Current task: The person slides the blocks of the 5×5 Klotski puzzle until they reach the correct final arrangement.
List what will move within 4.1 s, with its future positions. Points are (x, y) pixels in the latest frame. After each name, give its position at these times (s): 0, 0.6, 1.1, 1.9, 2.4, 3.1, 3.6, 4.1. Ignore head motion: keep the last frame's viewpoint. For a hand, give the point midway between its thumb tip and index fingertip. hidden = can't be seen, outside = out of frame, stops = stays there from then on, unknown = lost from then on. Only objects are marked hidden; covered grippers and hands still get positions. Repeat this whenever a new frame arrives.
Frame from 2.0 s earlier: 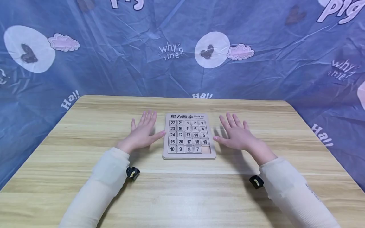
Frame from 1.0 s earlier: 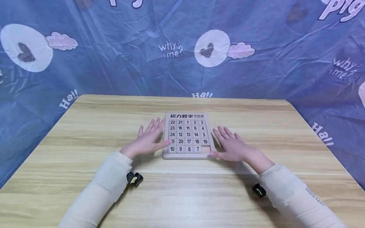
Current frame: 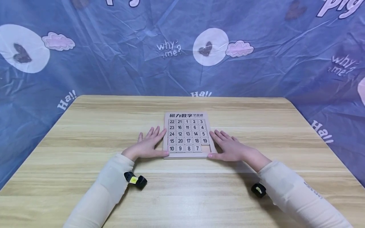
number tile 7: (197, 149) (197, 149) (197, 149) hidden hidden hidden (206, 148) (206, 148)

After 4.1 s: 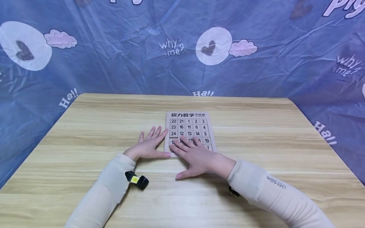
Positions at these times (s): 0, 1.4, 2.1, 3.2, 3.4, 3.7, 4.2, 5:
number tile 19: (206, 141) hidden (206, 141) (198, 140) stops

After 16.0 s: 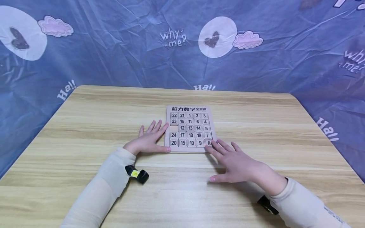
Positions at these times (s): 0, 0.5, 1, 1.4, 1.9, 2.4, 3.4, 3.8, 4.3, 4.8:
number tile 12: (182, 128) (182, 128) (182, 128) (182, 128) (182, 128) (177, 128) (174, 128) stops
number tile 13: (190, 128) (190, 128) (190, 128) (190, 128) (190, 128) (185, 128) (182, 128) stops
number tile 14: (198, 128) (198, 128) (198, 128) (198, 128) (198, 128) (193, 128) (190, 128) stops
number tile 5: (206, 128) (206, 128) (206, 128) (206, 128) (204, 128) (201, 128) (198, 128) stops

